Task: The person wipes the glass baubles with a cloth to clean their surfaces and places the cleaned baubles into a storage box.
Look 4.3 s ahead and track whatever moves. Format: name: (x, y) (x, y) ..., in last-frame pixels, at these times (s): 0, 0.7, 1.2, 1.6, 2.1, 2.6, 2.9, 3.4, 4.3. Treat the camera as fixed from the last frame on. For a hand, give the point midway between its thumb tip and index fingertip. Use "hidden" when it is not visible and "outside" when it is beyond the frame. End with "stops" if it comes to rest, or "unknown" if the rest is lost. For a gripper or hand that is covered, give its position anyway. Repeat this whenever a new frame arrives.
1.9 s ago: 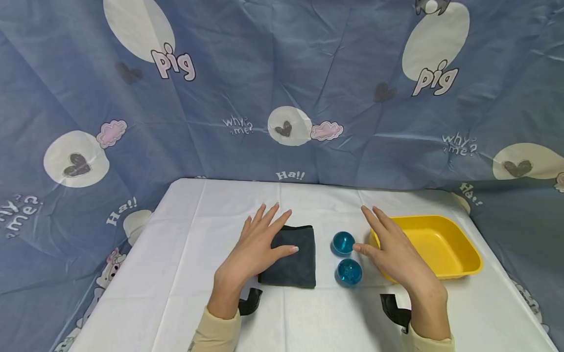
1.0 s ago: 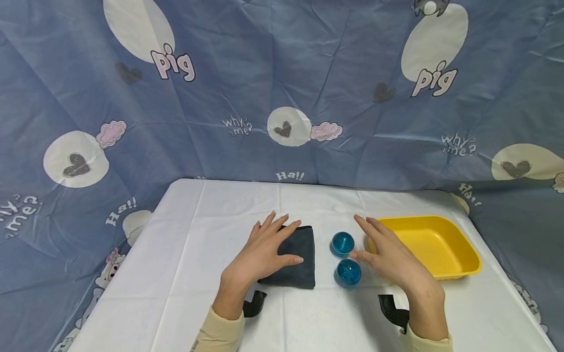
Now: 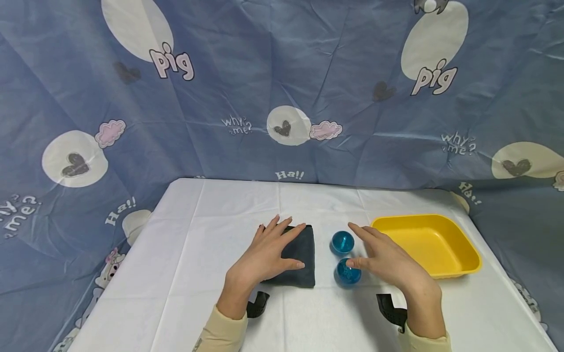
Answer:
right hand: (340, 241) (338, 244) (338, 246) (338, 247) (337, 248) (338, 251) (338, 253) (337, 255) (337, 261)

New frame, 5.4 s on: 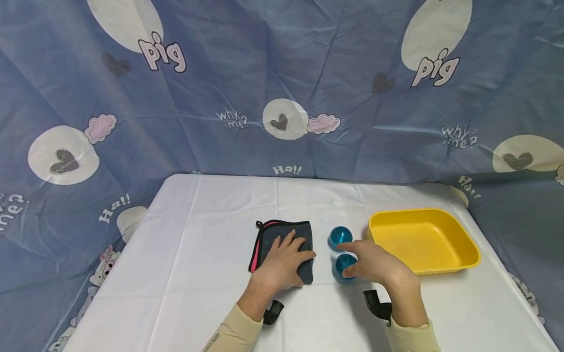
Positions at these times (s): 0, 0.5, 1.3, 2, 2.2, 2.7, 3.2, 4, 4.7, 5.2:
dark gray cleaning cloth: (277, 236) (277, 236) (277, 236) (277, 236) (280, 239) (281, 238) (285, 235) (288, 231) (293, 228) (298, 233)
left hand: (304, 270) (303, 270) (302, 270) (302, 269) (300, 268) (298, 264) (297, 260) (296, 252) (296, 245) (293, 238)

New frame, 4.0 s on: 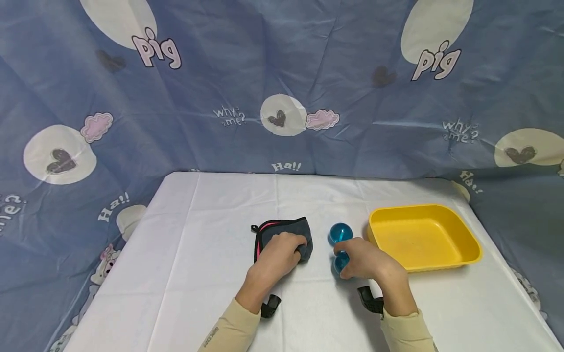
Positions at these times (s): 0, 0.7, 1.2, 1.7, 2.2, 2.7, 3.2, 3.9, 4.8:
dark gray cleaning cloth: (286, 230) (291, 227) (295, 231) (295, 236) (295, 234) (294, 234) (294, 233) (297, 230) (299, 227)
blue glass bauble: (342, 262) (342, 259) (341, 255) (340, 251) (341, 245) (340, 242) (336, 238) (333, 232) (330, 228)
left hand: (295, 250) (295, 243) (292, 235) (290, 232) (288, 229) (287, 226) (286, 223) (287, 219) (287, 215)
right hand: (332, 265) (330, 262) (330, 256) (327, 254) (329, 251) (326, 245) (324, 240) (320, 234) (319, 231)

